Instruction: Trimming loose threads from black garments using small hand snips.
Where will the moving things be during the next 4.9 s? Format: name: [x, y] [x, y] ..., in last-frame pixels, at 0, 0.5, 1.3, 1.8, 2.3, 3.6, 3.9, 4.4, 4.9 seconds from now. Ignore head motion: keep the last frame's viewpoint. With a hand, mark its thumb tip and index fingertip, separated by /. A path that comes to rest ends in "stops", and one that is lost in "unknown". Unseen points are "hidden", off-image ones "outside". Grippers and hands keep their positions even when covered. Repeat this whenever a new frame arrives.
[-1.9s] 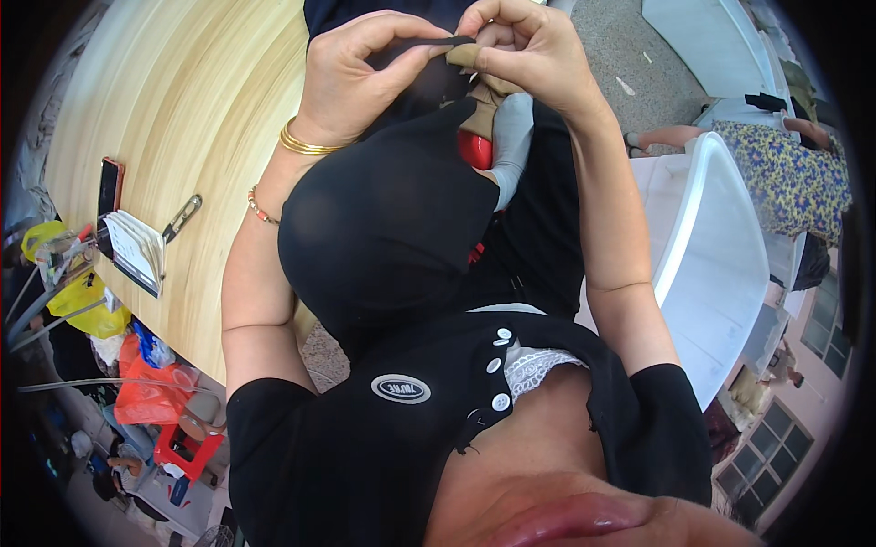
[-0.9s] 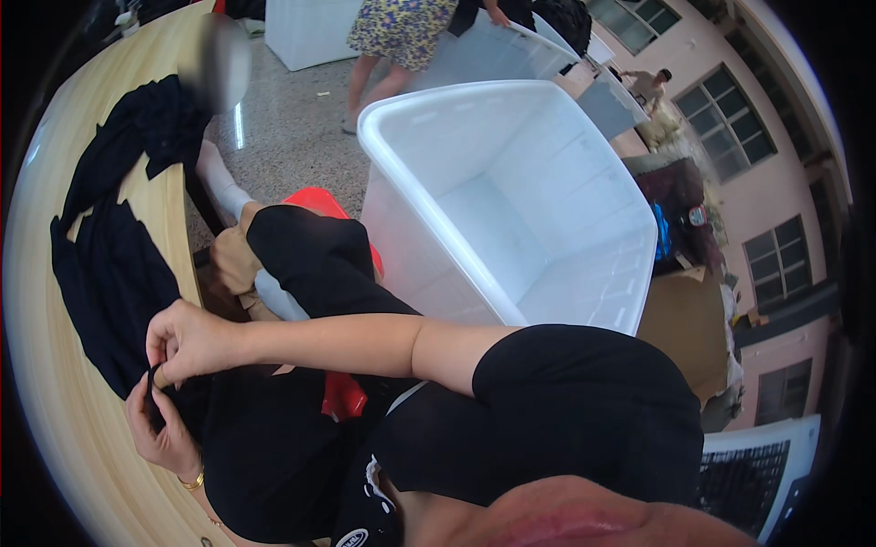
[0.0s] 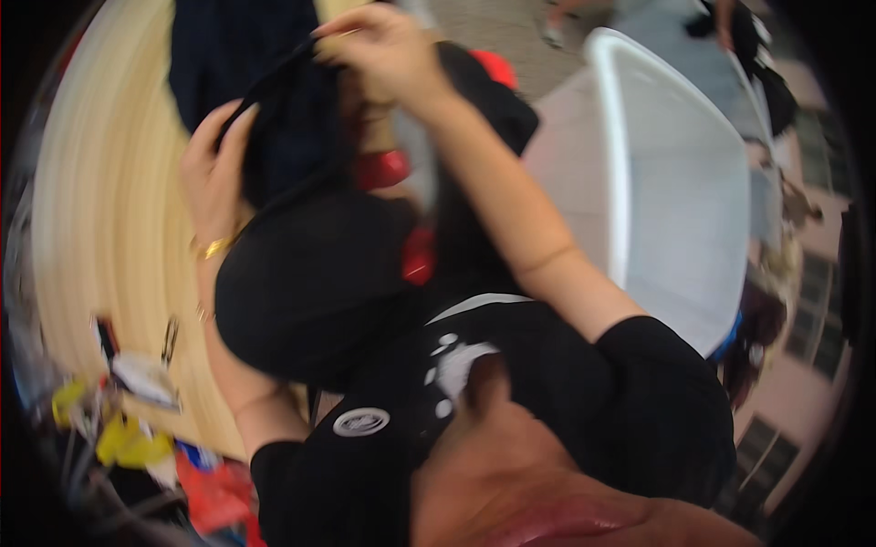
dark navy garment: [267, 89] [275, 133] [287, 19] [298, 3] [290, 7] [279, 4] [281, 6] [281, 10] [278, 21]
left hand: [244, 116]/[243, 105] [252, 114]/[249, 108] [211, 97]/[218, 87] [232, 70]/[241, 67] [245, 73]/[255, 71] [254, 91]/[263, 78] [261, 104]/[257, 75] [261, 102]/[264, 84] [289, 98]/[295, 77]
right hand: [323, 48]/[323, 34] [321, 123]/[325, 96] [319, 123]/[305, 106] [284, 91]/[272, 90] [294, 98]/[295, 95] [309, 94]/[330, 92] [302, 94]/[311, 89] [304, 103]/[314, 97] [326, 106]/[325, 78]

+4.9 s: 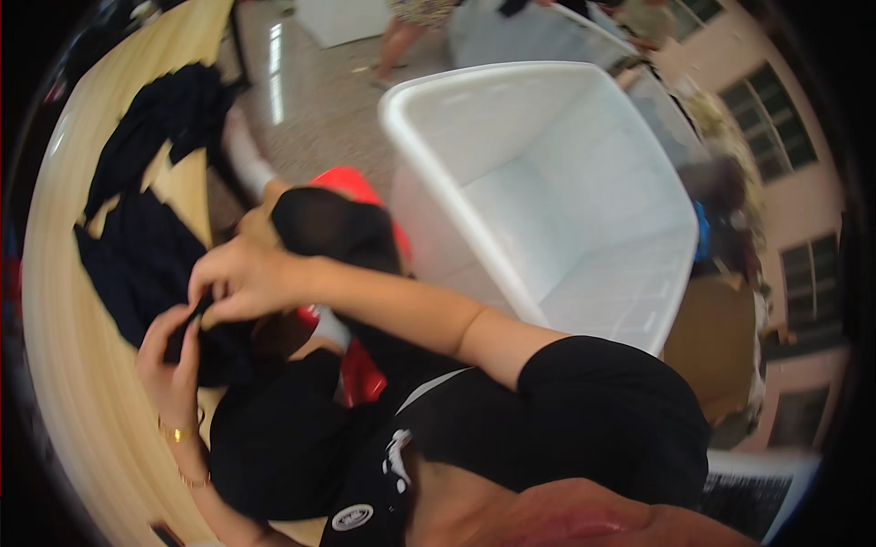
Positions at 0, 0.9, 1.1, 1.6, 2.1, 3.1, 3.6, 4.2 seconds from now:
dark navy garment: [151, 273] [180, 291] [174, 294] [179, 296] [179, 298] [167, 285] [174, 296] [168, 284]
left hand: [190, 323]/[185, 307] [201, 315]/[193, 302] [201, 315]/[194, 304] [207, 318]/[199, 306] [209, 316]/[200, 300] [198, 311]/[189, 301] [193, 307]/[186, 295] [200, 310]/[189, 303]
right hand: [214, 319]/[202, 300] [213, 301]/[202, 288] [211, 308]/[207, 288] [218, 308]/[213, 291] [224, 300]/[215, 286] [216, 295]/[210, 285] [220, 285]/[207, 278] [217, 297]/[208, 283]

